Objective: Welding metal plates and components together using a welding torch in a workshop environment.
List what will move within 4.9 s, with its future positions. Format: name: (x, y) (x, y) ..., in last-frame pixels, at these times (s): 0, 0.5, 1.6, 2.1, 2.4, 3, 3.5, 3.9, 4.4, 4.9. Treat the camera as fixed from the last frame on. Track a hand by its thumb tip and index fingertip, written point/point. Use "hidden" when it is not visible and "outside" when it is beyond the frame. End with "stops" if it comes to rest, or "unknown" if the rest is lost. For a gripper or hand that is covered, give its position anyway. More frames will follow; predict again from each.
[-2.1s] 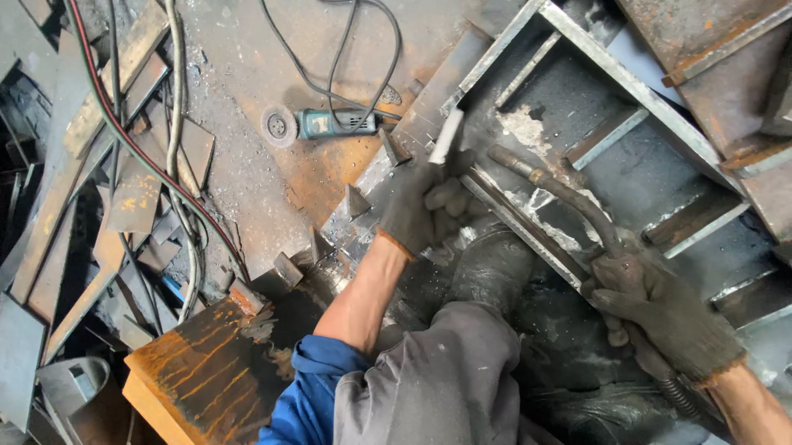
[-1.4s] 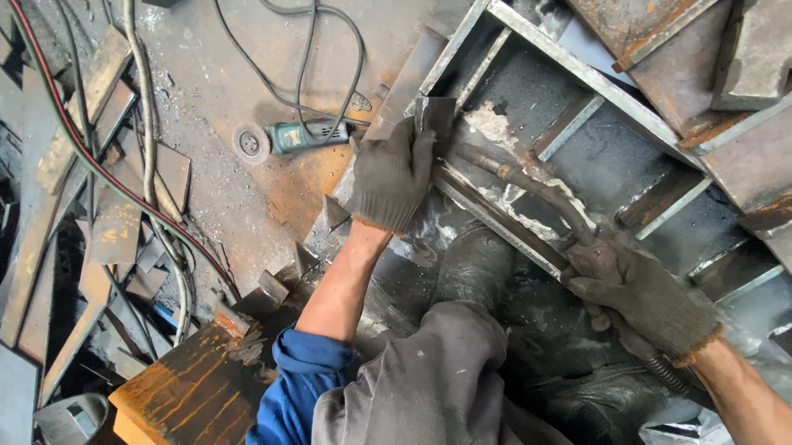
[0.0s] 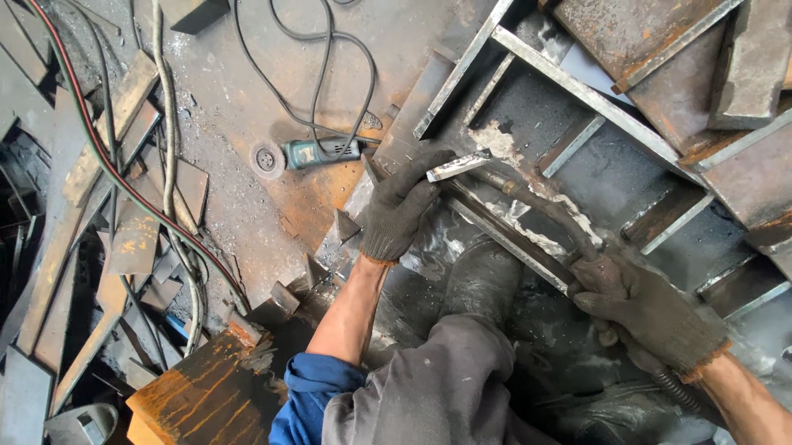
welding torch: (572, 226) (570, 222) (565, 219) (569, 219) (563, 222) (561, 233) (567, 224) (561, 229) (549, 230) (552, 233)
small square steel plate: (457, 169) (451, 151) (449, 138) (459, 145) (455, 141) (445, 139) stops
left hand: (435, 187)/(442, 157) (426, 165)/(439, 157) (450, 150)/(435, 144) (441, 152)/(427, 141) (483, 167)/(426, 140) (452, 148)/(429, 140) (430, 146)/(430, 132) (424, 135)/(426, 124) (443, 153)/(440, 139) (443, 155)/(440, 145)
right hand: (572, 297)/(573, 279) (572, 292)/(573, 274) (567, 290)/(569, 271) (572, 306)/(591, 256) (571, 305)/(597, 242) (560, 307)/(575, 276) (568, 300)/(599, 242) (564, 297)/(582, 256) (556, 293)/(572, 254) (556, 290)/(574, 248)

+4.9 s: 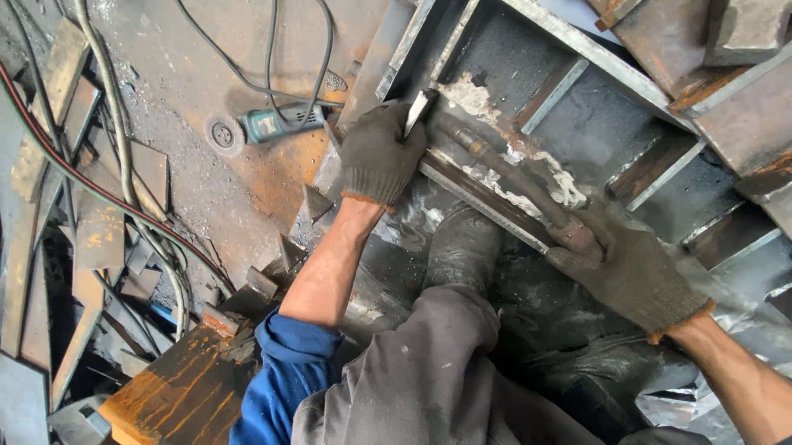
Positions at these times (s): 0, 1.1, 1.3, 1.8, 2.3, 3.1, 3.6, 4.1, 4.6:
welding torch: (538, 198) (536, 204) (535, 203) (531, 201) (526, 208) (521, 205) (545, 193) (554, 196) (566, 181)
small square steel plate: (418, 112) (419, 113) (417, 112) (416, 114) (420, 117) (425, 105) (436, 96) (436, 98) (438, 89)
left hand: (419, 125)/(414, 114) (418, 126)/(414, 114) (418, 126)/(414, 115) (418, 127)/(413, 114) (426, 126)/(415, 117) (409, 115)/(410, 97) (420, 108)/(418, 99) (423, 111)/(426, 106) (420, 103)/(419, 100)
right hand: (545, 256)/(561, 211) (546, 255)/(564, 205) (550, 257)/(568, 203) (547, 257)/(562, 204) (543, 259)/(559, 207) (540, 251)/(551, 204) (556, 246)/(574, 199) (566, 251)/(580, 205) (569, 233)/(586, 182)

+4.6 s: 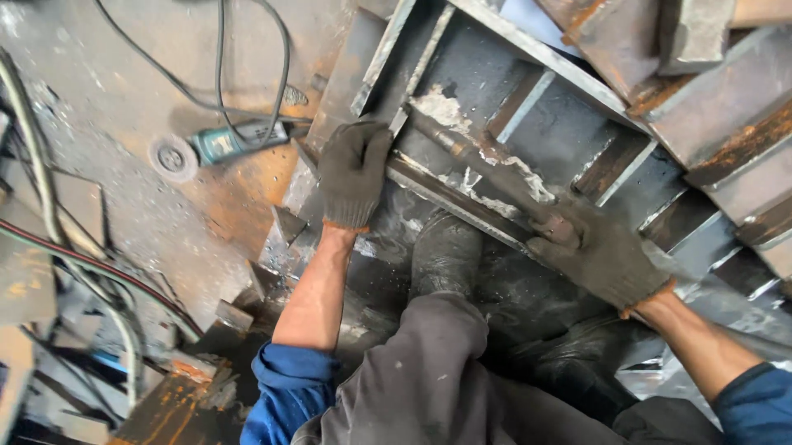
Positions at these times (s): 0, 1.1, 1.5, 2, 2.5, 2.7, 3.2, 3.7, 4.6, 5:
welding torch: (525, 200) (509, 205) (502, 216) (504, 214) (511, 211) (503, 212) (507, 205) (507, 207) (505, 195) (493, 196)
small square steel plate: (398, 121) (427, 121) (435, 121) (439, 119) (431, 124) (427, 130) (422, 130) (413, 135) (408, 122) (385, 123)
right hand: (533, 249)/(543, 200) (520, 246)/(538, 212) (516, 259)/(528, 228) (519, 258)/(533, 217) (522, 255)/(537, 215) (513, 256)/(532, 221) (523, 254)/(536, 213) (520, 255)/(534, 213) (523, 244)/(534, 205) (517, 244)/(527, 205)

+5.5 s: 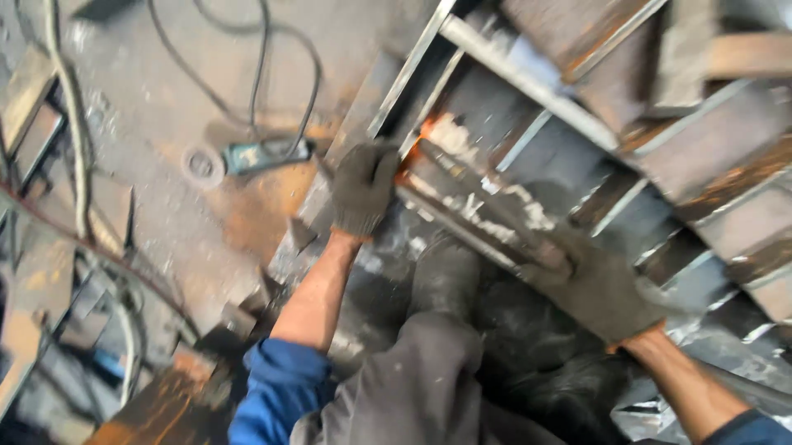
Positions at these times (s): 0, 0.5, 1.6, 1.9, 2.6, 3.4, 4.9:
welding torch: (510, 220) (509, 222) (511, 230) (516, 227) (514, 229) (556, 220) (568, 201)
left hand: (391, 157)/(391, 152) (387, 158)/(386, 153) (369, 150)/(384, 147) (362, 155)/(369, 148) (408, 164)/(405, 148) (366, 158)/(372, 145) (401, 170)/(401, 147)
right hand: (526, 275)/(545, 229) (525, 269)/(542, 243) (527, 280)/(538, 248) (526, 278)/(540, 255) (530, 280)/(537, 250) (568, 277)/(578, 279) (615, 263)/(611, 273)

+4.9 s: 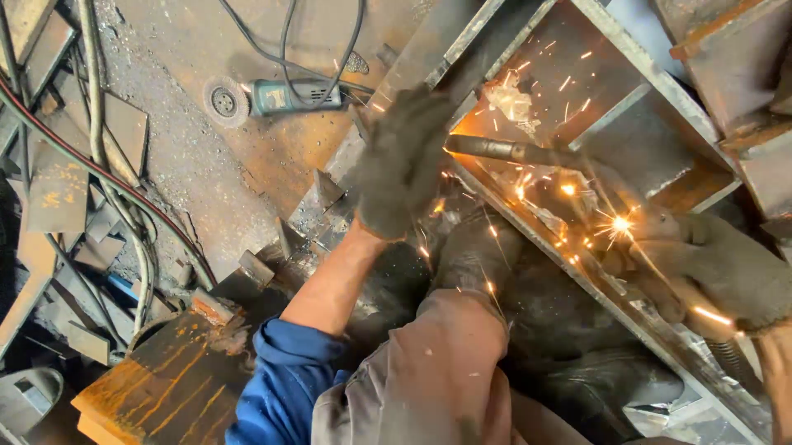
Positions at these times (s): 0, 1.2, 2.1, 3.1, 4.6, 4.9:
welding torch: (603, 179) (610, 189) (622, 186) (571, 186) (602, 210) (746, 183)
left hand: (441, 133)/(445, 105) (412, 122)/(418, 97) (403, 119)/(408, 93) (467, 143)/(464, 131) (618, 144)/(628, 126) (656, 238)/(693, 215)
right hand: (642, 252)/(632, 260) (622, 256)/(610, 254) (633, 253)/(613, 246) (574, 247)/(586, 246) (603, 284)/(634, 228) outside

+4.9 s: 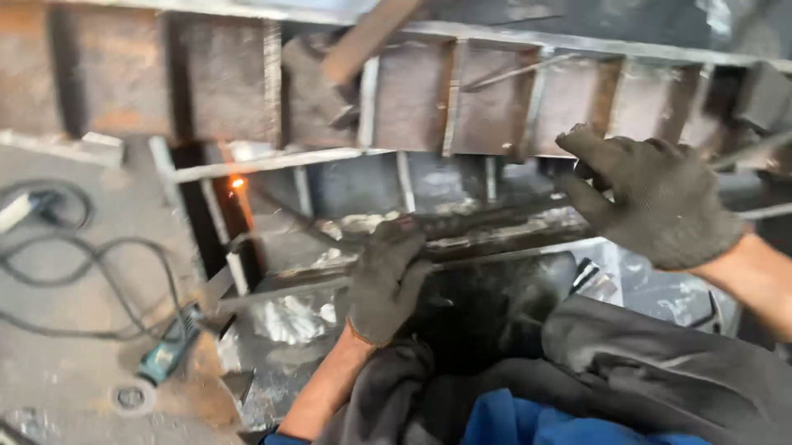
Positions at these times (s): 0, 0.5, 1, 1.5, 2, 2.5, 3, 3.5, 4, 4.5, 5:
welding torch: (365, 240) (436, 210) stops
small brownish steel plate: hidden hidden hidden hidden hidden hidden hidden hidden hidden (592, 251) (605, 268)
left hand: (424, 262)/(420, 237) (458, 265)/(452, 234) (469, 246)/(461, 217) (466, 246)/(459, 214) (461, 246)/(457, 216) (544, 262)/(554, 228) (691, 306)/(688, 285) (586, 308)/(578, 265) (556, 262)/(557, 256) (562, 254)/(578, 234) (589, 285)/(581, 252)
right hand: (563, 183)/(569, 138) (652, 172)/(667, 150) (639, 215)/(667, 194) (605, 242)/(628, 208) (597, 225)/(614, 209) (678, 229)/(711, 189) (777, 276)/(786, 264) (620, 290)/(650, 286) (613, 288)/(610, 292) (586, 302)/(611, 274) (613, 291)/(606, 282)

